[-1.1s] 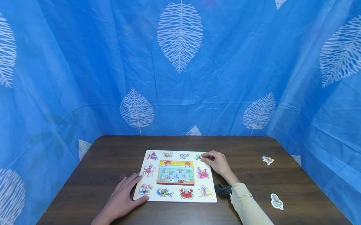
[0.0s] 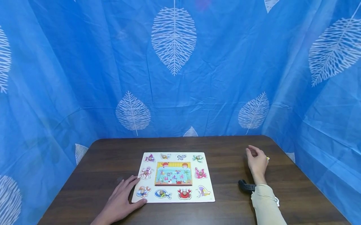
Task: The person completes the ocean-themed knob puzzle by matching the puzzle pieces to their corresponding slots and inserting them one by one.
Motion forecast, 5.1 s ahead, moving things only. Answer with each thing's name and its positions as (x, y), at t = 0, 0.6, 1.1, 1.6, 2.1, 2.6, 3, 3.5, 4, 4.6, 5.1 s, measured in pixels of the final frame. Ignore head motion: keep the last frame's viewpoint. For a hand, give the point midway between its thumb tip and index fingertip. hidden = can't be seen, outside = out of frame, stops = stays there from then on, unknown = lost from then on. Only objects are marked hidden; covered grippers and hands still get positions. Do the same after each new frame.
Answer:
yellow and purple fish puzzle piece: (267, 159) (263, 158) (259, 158) (255, 159) (246, 156) (231, 162) (220, 173) (204, 189) stops
right hand: (250, 148) (257, 154) (262, 156) (261, 158) (251, 156) (235, 163) (224, 175) (209, 191) (205, 193) (208, 190) (225, 182)

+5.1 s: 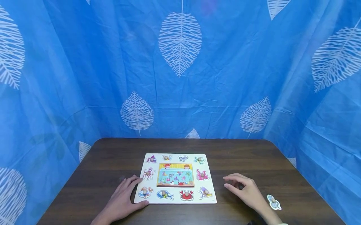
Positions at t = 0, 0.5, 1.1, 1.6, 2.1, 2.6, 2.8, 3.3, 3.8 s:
blue sea creature puzzle piece: (274, 202) (274, 202) (273, 202) (269, 201) (254, 192) (235, 177) (225, 171) (202, 163) (186, 159)
right hand: (227, 184) (262, 182) (277, 198) (273, 199) (258, 192) (239, 178) (230, 172) (206, 164) (190, 159)

